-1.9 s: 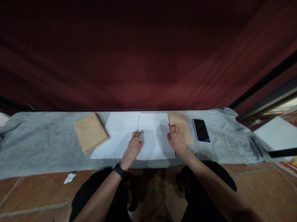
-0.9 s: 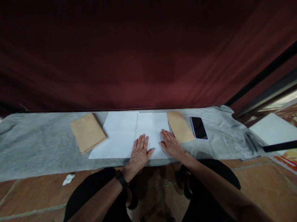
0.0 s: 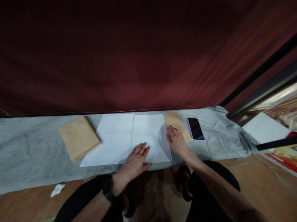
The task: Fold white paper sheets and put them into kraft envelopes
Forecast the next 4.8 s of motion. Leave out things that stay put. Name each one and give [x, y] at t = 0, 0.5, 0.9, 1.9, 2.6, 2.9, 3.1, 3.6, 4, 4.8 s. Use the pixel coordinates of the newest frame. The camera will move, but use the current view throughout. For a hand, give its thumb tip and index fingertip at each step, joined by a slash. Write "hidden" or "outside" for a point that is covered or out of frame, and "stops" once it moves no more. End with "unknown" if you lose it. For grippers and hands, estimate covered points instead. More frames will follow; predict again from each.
white paper sheet: [150, 138] [150, 138] [150, 138] [150, 138] [150, 138] [150, 138] [150, 138] [152, 146] [154, 145] [151, 141]
stack of white paper: [113, 139] [113, 139] [113, 139] [113, 139] [112, 140] [108, 141] [107, 142] stops
left hand: [146, 164]/[149, 149] [147, 153]/[147, 141] [132, 144]/[137, 136] [132, 124]/[136, 122] [132, 121]/[137, 120] [125, 121]/[130, 122] [127, 125]/[132, 123] [129, 148]/[133, 144] [129, 146]/[131, 143] [150, 142]/[149, 133]
right hand: [167, 137]/[167, 129] [170, 133]/[178, 125] [171, 133]/[174, 126] [171, 134]/[173, 127] [171, 134]/[173, 127] [171, 135]/[173, 128] [170, 133]/[171, 129] [164, 138]/[167, 133] [166, 137]/[165, 138] [164, 134]/[166, 130]

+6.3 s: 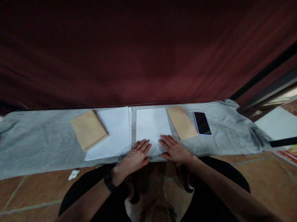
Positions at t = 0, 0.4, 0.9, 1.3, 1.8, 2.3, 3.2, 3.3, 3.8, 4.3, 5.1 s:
white paper sheet: [153, 131] [153, 131] [153, 131] [153, 129] [151, 125] [153, 125] stops
left hand: [147, 158]/[152, 147] [143, 151]/[148, 148] [142, 149]/[144, 145] [141, 135]/[141, 135] [138, 126]/[137, 129] [142, 128]/[141, 129] [139, 126]/[137, 127] [139, 125]/[137, 126] [140, 125]/[137, 125] [140, 125]/[139, 121] [151, 130]/[146, 122]
right hand: [162, 156]/[160, 142] [169, 155]/[160, 146] [168, 142]/[169, 144] [167, 128]/[167, 130] [166, 124]/[166, 123] [167, 122]/[165, 124] [167, 125]/[169, 125] [167, 124]/[169, 122] [154, 130]/[154, 121] [152, 133]/[152, 125] [158, 131]/[162, 123]

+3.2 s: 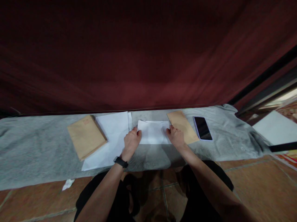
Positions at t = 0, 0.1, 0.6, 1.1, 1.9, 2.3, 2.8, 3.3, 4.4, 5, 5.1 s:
left hand: [139, 132]/[137, 132] [140, 131]/[137, 131] [140, 130]/[138, 130] [140, 131]/[140, 126] [152, 136]/[146, 128] [152, 136]/[147, 127] [151, 136]/[147, 128] [154, 129]/[151, 122] [149, 140]/[145, 131] [145, 139]/[143, 131] [144, 139]/[143, 131]
right hand: [168, 130]/[170, 130] [168, 129]/[170, 127] [155, 136]/[155, 126] [153, 139]/[153, 130] [159, 137]/[162, 128] [159, 134]/[162, 127] [158, 128]/[162, 121] [159, 129]/[162, 121] [158, 134]/[162, 125] [161, 124]/[160, 120] [162, 124]/[161, 121]

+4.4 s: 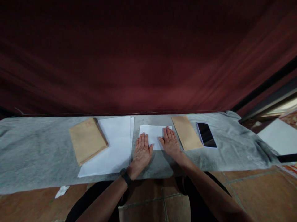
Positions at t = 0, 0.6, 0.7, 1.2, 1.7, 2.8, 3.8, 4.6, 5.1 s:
left hand: [151, 145]/[147, 136] [147, 144]/[145, 135] [146, 144]/[145, 135] [144, 135]/[143, 126] [153, 144]/[153, 135] [161, 157]/[166, 147] [155, 135]/[154, 127] [152, 151]/[149, 139] [145, 138]/[142, 133]
right hand: [160, 139]/[164, 130] [164, 129]/[163, 125] [165, 129]/[164, 126] [168, 130]/[167, 131] [164, 143]/[163, 143] [160, 128]/[161, 121] [162, 134]/[162, 127] [161, 138]/[163, 128] [154, 146]/[155, 135]

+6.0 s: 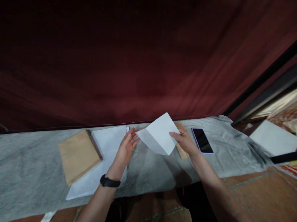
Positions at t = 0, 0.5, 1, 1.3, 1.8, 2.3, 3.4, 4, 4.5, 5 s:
white paper sheet: [160, 134] [156, 148] [154, 146] [153, 146] [153, 146] [154, 147] [157, 140] [152, 148] [152, 148] [152, 145]
left hand: [132, 133]/[134, 129] [146, 150]/[146, 149] [153, 156]/[152, 153] [149, 153]/[144, 166] [154, 152]/[149, 140] [147, 142]/[143, 136] [144, 144]/[147, 144] [144, 167]/[150, 163] [144, 163]/[145, 160] [143, 147]/[140, 153]
right hand: [171, 134]/[168, 133] [169, 129]/[167, 127] [151, 156]/[147, 146] [151, 158]/[148, 147] [156, 153]/[155, 143] [163, 144]/[163, 137] [165, 139]/[163, 137] [163, 162]/[159, 164] [164, 156]/[164, 160] [162, 147]/[164, 149]

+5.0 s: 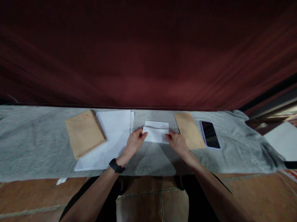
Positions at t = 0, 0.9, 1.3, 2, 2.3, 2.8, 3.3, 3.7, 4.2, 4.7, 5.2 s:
left hand: [147, 133]/[144, 138] [146, 130]/[145, 125] [145, 129]/[146, 125] [145, 128]/[147, 126] [145, 128]/[147, 125] [146, 129]/[148, 127] [160, 136]/[157, 126] [155, 136]/[152, 126] [146, 135]/[143, 125] [159, 144]/[160, 133] [159, 144]/[159, 133]
right hand: [167, 135]/[168, 137] [167, 129]/[169, 131] [166, 129]/[169, 129] [155, 133]/[155, 127] [152, 139]/[151, 129] [155, 136]/[154, 128] [157, 138]/[155, 127] [159, 136]/[159, 127] [165, 136]/[167, 127] [163, 134]/[164, 126] [158, 135]/[158, 126]

